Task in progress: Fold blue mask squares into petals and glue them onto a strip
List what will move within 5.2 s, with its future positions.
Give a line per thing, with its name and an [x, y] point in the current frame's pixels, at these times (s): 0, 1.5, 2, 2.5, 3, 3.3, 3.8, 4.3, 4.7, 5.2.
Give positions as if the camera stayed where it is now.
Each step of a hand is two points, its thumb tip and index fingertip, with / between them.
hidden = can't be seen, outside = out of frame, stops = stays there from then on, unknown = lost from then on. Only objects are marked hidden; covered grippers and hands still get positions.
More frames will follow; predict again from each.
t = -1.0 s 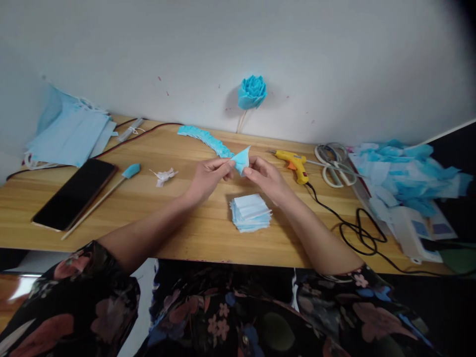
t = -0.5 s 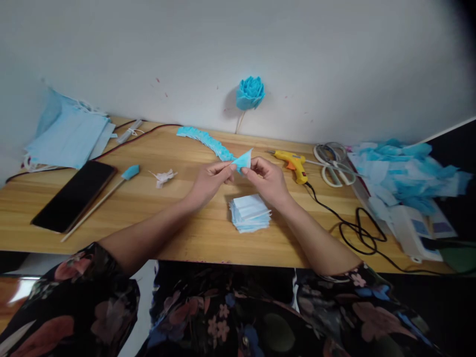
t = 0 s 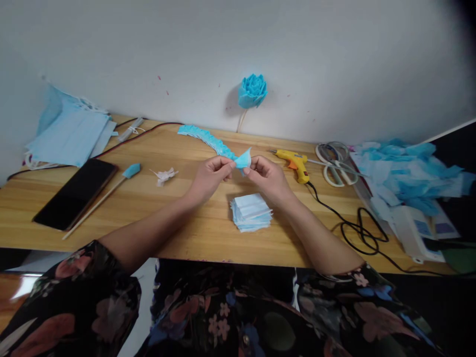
folded blue and white mask square: [244, 160] [243, 167] [242, 169] [244, 167] [243, 165] [242, 166] [242, 167] stops
left hand: [238, 163]/[233, 170] [238, 165]/[232, 172] [238, 161]/[232, 171] [239, 167]/[232, 173] [244, 172]/[234, 175] [244, 173]/[234, 175] [243, 168]/[234, 171] [239, 167]/[230, 172] [239, 167]/[231, 171] [244, 170]/[231, 177]
right hand: [239, 169]/[247, 172] [240, 172]/[239, 156] [241, 172]/[239, 158] [244, 170]/[242, 157] [244, 171]/[241, 157] [243, 171]/[240, 157] [242, 172]/[239, 159] [240, 173]/[237, 160] stops

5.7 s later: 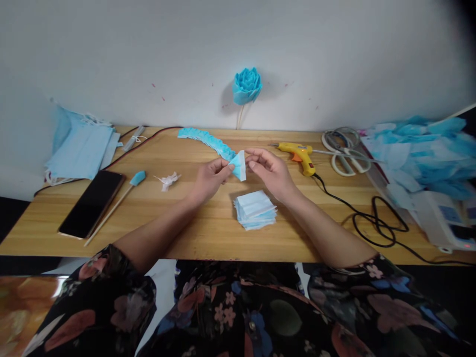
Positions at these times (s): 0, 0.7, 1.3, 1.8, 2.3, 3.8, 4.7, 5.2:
folded blue and white mask square: [239, 166] [242, 166] [234, 160] [233, 158] [231, 156] [235, 161] [234, 161] [233, 158]
yellow hot glue gun: [300, 153] [300, 153] [300, 153] [298, 152] [339, 113] [276, 154] stops
left hand: [239, 164]/[228, 175] [242, 168]/[235, 167] [234, 164]/[226, 169] [232, 162]/[225, 168] [231, 160]/[221, 169] [236, 164]/[228, 171] [236, 164]/[226, 172] [233, 162]/[224, 171]
right hand: [247, 164]/[242, 153] [242, 171]/[238, 154] [298, 139]/[291, 134] [298, 164]/[303, 161] [325, 145]/[326, 138] [280, 160]/[269, 175] [277, 162]/[273, 176] [276, 164]/[268, 176]

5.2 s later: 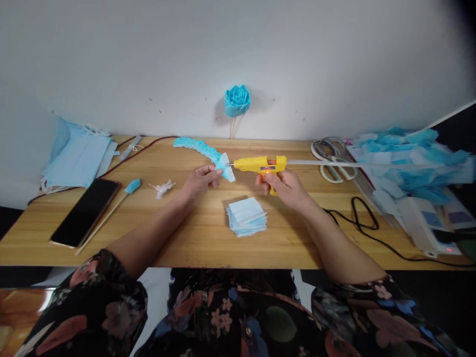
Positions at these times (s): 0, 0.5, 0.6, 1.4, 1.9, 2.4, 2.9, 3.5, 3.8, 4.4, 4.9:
right hand: [264, 172]/[259, 184] [263, 173]/[259, 185] [263, 173]/[259, 185] [258, 175]/[265, 188] [257, 178]/[267, 190] [269, 170]/[262, 179] [262, 172]/[263, 186] [260, 175]/[268, 188] [261, 177]/[265, 185] [263, 173]/[262, 185] [260, 176]/[265, 187]

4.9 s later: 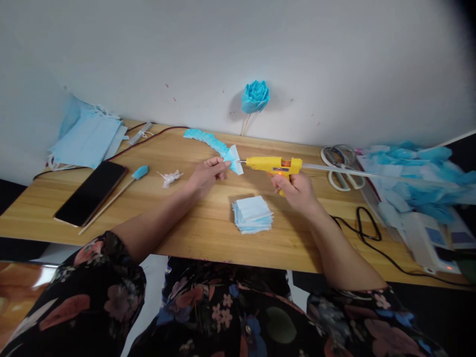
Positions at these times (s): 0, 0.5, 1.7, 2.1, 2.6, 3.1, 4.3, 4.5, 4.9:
folded blue and white mask square: [234, 160] [234, 159] [233, 157] [226, 151] [236, 157] [241, 165] [247, 180] [245, 175] [237, 165]
yellow hot glue gun: [277, 166] [276, 167] [283, 162] [311, 159] [322, 182] stops
left hand: [234, 161]/[224, 170] [233, 160]/[224, 170] [234, 157]/[223, 168] [228, 151]/[214, 164] [237, 159]/[221, 171] [241, 167]/[227, 175] [249, 178]/[235, 187] [246, 174]/[234, 182] [239, 161]/[227, 173]
right hand: [271, 174]/[274, 187] [270, 176]/[277, 188] [283, 167]/[268, 179] [306, 165]/[299, 174] [329, 181]/[333, 190] [265, 166]/[261, 156] [244, 174]/[238, 160] [250, 165]/[244, 154] [250, 172]/[244, 160]

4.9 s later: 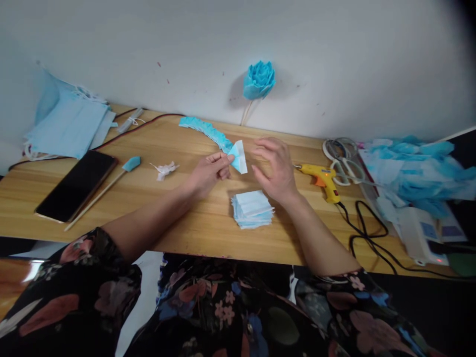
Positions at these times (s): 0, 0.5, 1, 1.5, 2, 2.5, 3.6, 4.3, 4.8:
right hand: [251, 164]/[245, 151] [241, 170]/[238, 170] [243, 171]/[241, 173] [245, 171]/[240, 163] [243, 171]/[238, 171] [244, 169]/[245, 165] [244, 171]/[240, 168] [245, 168]/[242, 168] [246, 166]/[248, 164]

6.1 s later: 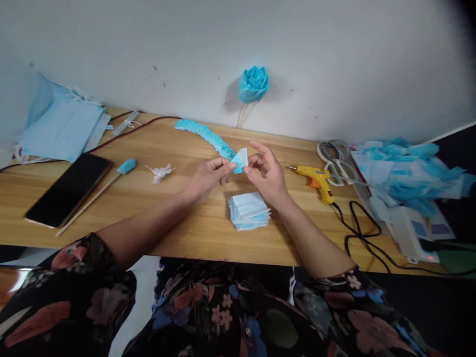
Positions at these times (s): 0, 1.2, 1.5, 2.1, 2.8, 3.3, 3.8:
left hand: [240, 163]/[231, 173] [243, 169]/[233, 173] [243, 170]/[234, 171] [242, 172]/[234, 173] [241, 174]/[234, 175] [245, 177]/[236, 175] [241, 169]/[231, 177]
right hand: [242, 168]/[247, 142] [240, 170]/[243, 146] [241, 168]/[243, 146] [240, 169]/[243, 146] [252, 157]/[243, 155] [237, 161]/[231, 155] [243, 155]/[237, 154]

